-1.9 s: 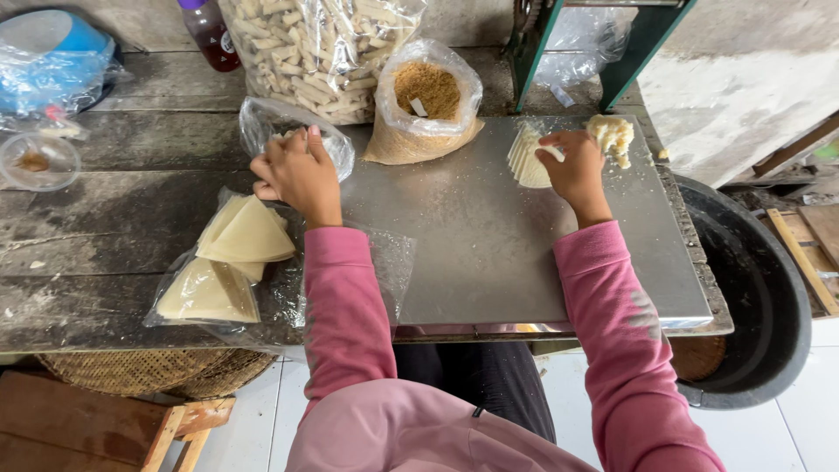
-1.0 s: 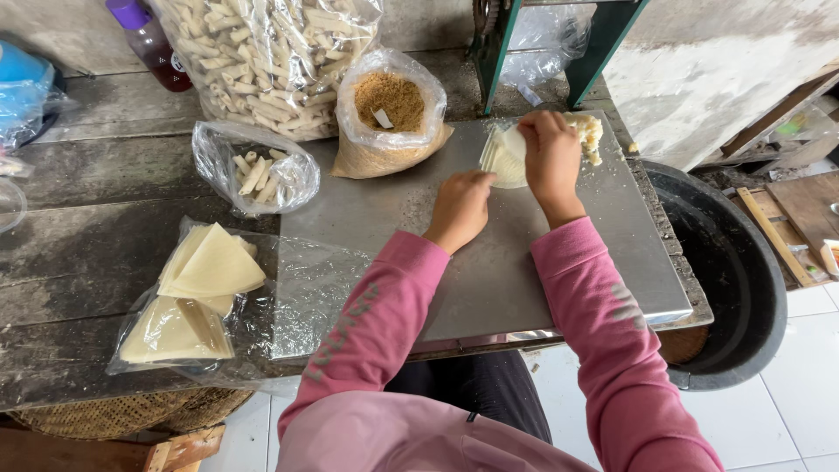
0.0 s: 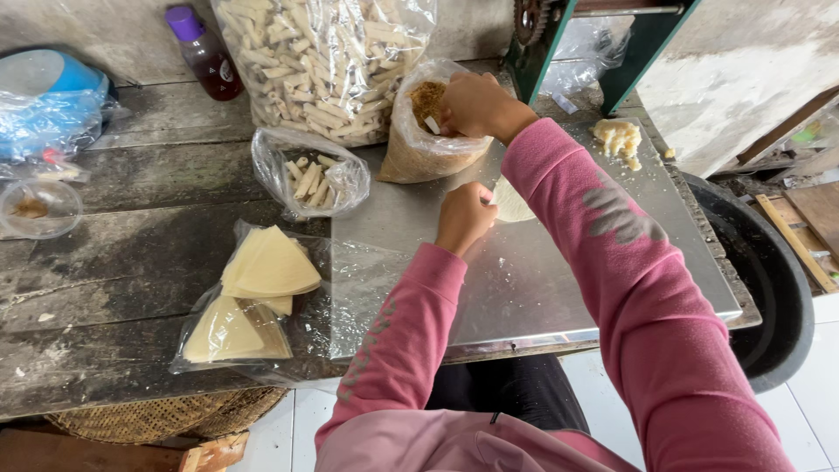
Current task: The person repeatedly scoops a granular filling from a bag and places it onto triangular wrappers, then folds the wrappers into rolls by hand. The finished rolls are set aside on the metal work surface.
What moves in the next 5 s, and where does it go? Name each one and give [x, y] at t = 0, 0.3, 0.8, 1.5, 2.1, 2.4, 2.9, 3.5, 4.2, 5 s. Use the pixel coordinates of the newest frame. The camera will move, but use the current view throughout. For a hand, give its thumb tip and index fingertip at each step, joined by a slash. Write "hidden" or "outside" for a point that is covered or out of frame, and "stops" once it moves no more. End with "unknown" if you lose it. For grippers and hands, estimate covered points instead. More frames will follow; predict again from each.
small white plastic scoop: [431, 125] [432, 124] [433, 124] [435, 123] [496, 118] [511, 191] [517, 199] [474, 96] [432, 128] [432, 128]
left hand: [493, 205]/[489, 200] [492, 204]/[487, 198] [492, 204]/[487, 197] [496, 205]/[488, 199] [491, 204]/[488, 206] [488, 203]/[487, 207] [488, 203]/[486, 207] [494, 201]/[493, 198] [504, 206]/[500, 203] [508, 217]/[502, 208]
right hand: [445, 134]/[445, 128] [434, 131]/[431, 120] [424, 122]/[421, 106] [436, 117]/[437, 113] [501, 106]/[502, 105] [516, 180]/[518, 179] [520, 194]/[524, 192] [497, 79]/[497, 87] [533, 213]/[544, 208] [520, 213]/[514, 196]

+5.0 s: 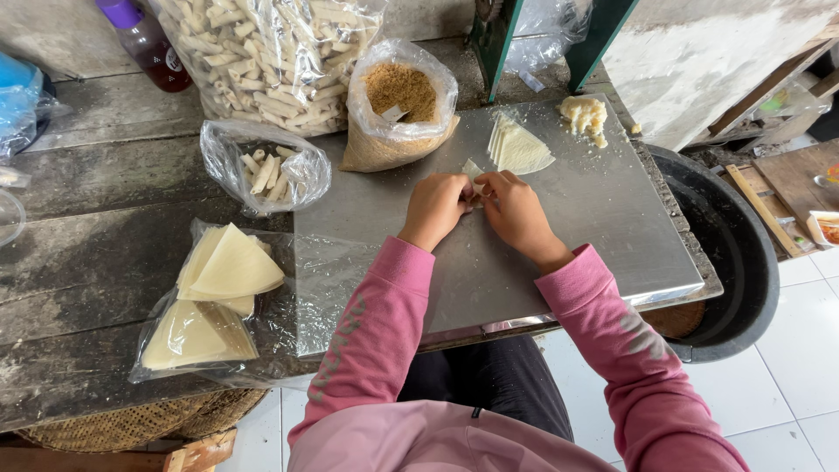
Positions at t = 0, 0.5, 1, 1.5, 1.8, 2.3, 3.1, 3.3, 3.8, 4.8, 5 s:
left hand: [474, 203]/[467, 194] [469, 186]/[461, 184] [470, 187]/[464, 187] [472, 183]/[463, 180] [468, 175]/[460, 174] [467, 176]/[462, 174] [464, 183]/[456, 179] [462, 172]/[453, 168] [460, 172]/[452, 171] [455, 195]/[447, 197] [493, 175]/[492, 173]
right hand: [485, 198]/[478, 181] [477, 189]/[476, 184] [477, 193]/[480, 184] [477, 187]/[483, 180] [475, 177]/[482, 173] [473, 178]/[480, 171] [474, 182]/[482, 178] [471, 168]/[483, 161] [469, 181]/[470, 167] [498, 177]/[503, 161] [510, 149]/[514, 146]

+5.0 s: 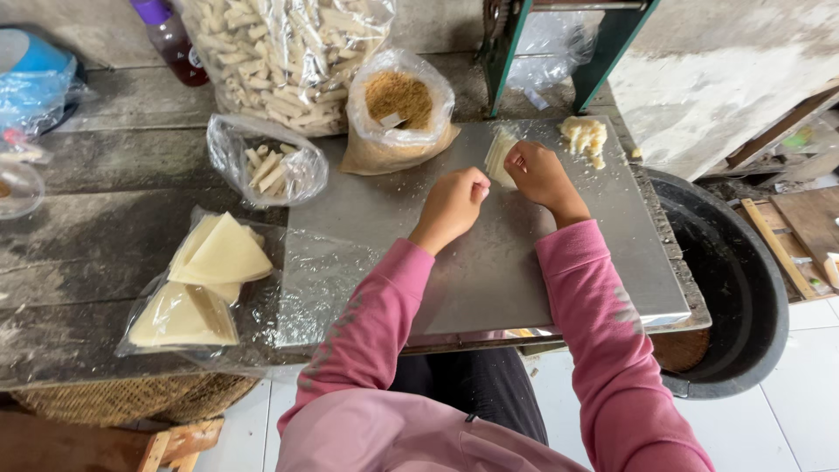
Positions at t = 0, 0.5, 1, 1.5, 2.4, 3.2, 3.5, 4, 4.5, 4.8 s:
small white plastic scoop: [391, 119] [391, 119] [391, 119] [391, 119] [389, 112] [389, 104] [389, 100] [469, 155] [463, 202] [478, 200]
triangular pastry wrapper: [505, 160] [512, 159] [465, 186] [470, 199] [465, 202] [459, 203] [466, 200] stops
left hand: [484, 187]/[484, 185] [468, 173]/[473, 172] [456, 179]/[465, 187] [449, 200]/[449, 191] [448, 199]/[446, 189] [446, 191]/[444, 193] [442, 196]/[444, 200] [447, 208]/[446, 209] stops
right hand: [506, 164]/[511, 161] [521, 149]/[522, 148] [465, 177]/[465, 169] [402, 100]/[404, 97] [393, 104]/[393, 100] [380, 114]/[378, 109] [393, 90]/[395, 90] [476, 147]/[478, 148] [469, 195]/[471, 187] [481, 197]/[484, 193]

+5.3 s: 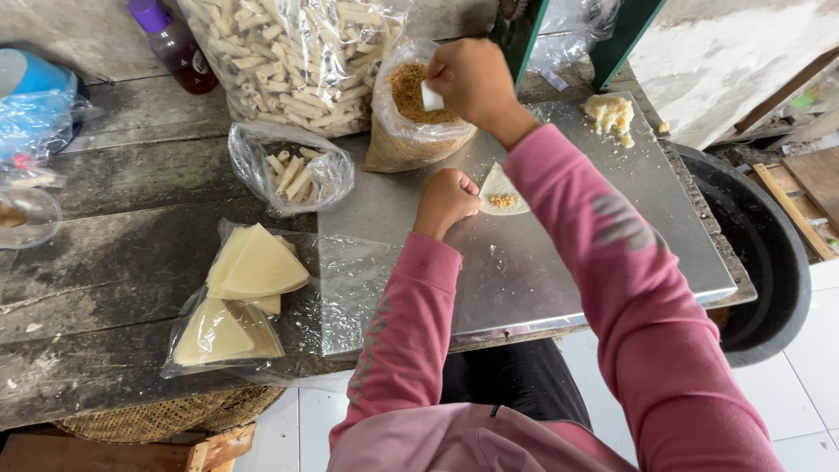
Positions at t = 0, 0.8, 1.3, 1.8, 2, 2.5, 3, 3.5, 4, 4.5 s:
small white plastic scoop: [431, 96] [472, 92] [510, 186] [497, 110] [416, 120] stops
left hand: [476, 201]/[473, 196] [480, 199]/[476, 193] [484, 195]/[481, 191] [487, 183]/[484, 185] [496, 189]/[492, 187] [500, 196]/[495, 186] [502, 198]/[495, 187] [498, 216]/[493, 196] [502, 201]/[492, 191] [500, 198]/[491, 194]
right hand: [430, 78]/[431, 74] [479, 85]/[481, 81] [515, 181]/[517, 177] [511, 106]/[523, 106] [448, 65]/[458, 45] [530, 200]/[544, 190] [518, 198]/[525, 182] [514, 207]/[507, 198] [504, 191]/[504, 188] [506, 201]/[510, 192]

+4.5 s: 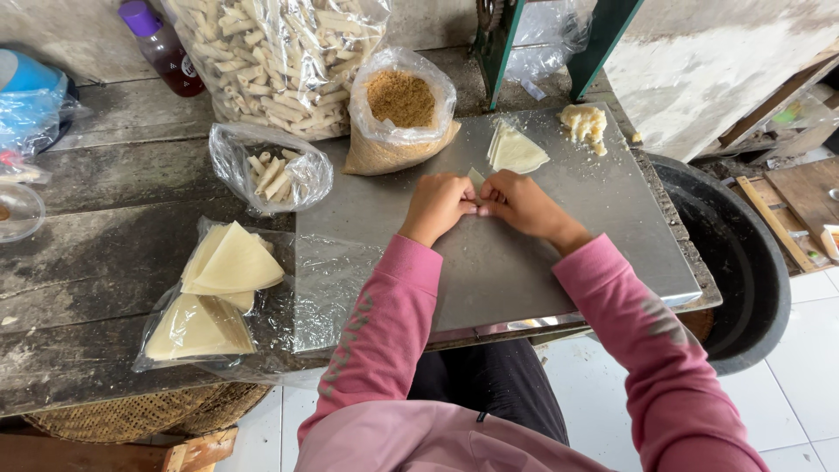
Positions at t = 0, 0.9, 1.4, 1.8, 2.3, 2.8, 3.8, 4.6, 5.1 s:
triangular pastry wrapper: [477, 190] [476, 185] [476, 184] [476, 190] [472, 171] [468, 174] hidden hidden hidden
triangular pastry wrapper: hidden hidden hidden hidden hidden hidden [504, 150] [493, 181] [489, 190]
left hand: [477, 203]/[469, 198] [476, 190]/[467, 187] [473, 187]/[466, 185] [467, 183]/[462, 179] [462, 181]/[459, 167] [466, 173]/[463, 169] [467, 170]/[475, 159] [475, 178]/[470, 181] [468, 187]/[464, 179]
right hand: [483, 206]/[487, 197] [483, 187]/[489, 183] [483, 187]/[484, 182] [493, 196]/[481, 189] [499, 165]/[473, 130] [475, 175]/[469, 162] [501, 169]/[504, 162] [501, 151]/[493, 136] [516, 141]/[519, 135]

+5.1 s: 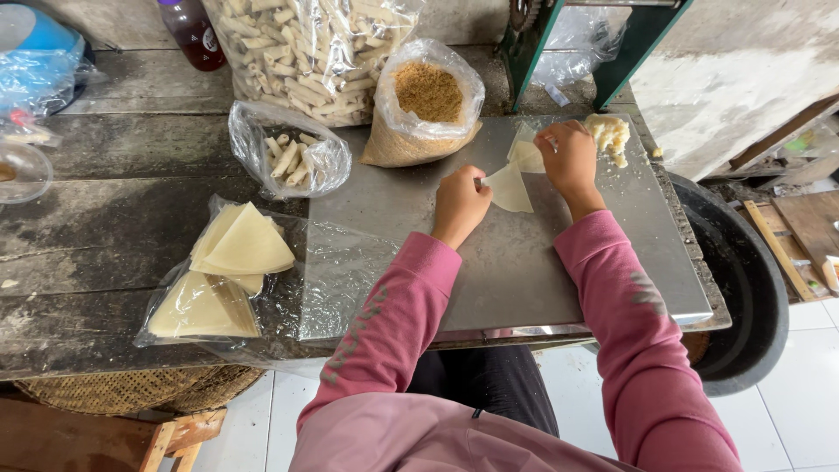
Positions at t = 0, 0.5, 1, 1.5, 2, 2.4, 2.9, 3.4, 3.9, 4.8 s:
small white plastic scoop: [412, 117] [412, 117] [412, 117] hidden hidden hidden [419, 110] [422, 92] [425, 100] [486, 201]
triangular pastry wrapper: [507, 190] [501, 197] [497, 198] [490, 205] [494, 203] [496, 201] [497, 200] [497, 201] [496, 201] [489, 204]
left hand: [486, 186]/[483, 178] [475, 186]/[473, 187] [472, 191]/[468, 194] [469, 191]/[467, 194] [472, 192]/[468, 192] [472, 192]/[469, 192] [470, 193]/[469, 192] [467, 192]/[469, 193] [467, 196]/[467, 195] [468, 203]/[468, 210]
right hand: [537, 143]/[541, 137] [573, 148]/[553, 128] [433, 94]/[434, 83] [424, 116]/[416, 104] [416, 117]/[412, 111] [414, 114]/[412, 106] [419, 109]/[425, 106] [425, 86]/[432, 84] [428, 93]/[434, 91] [494, 190]/[502, 188]

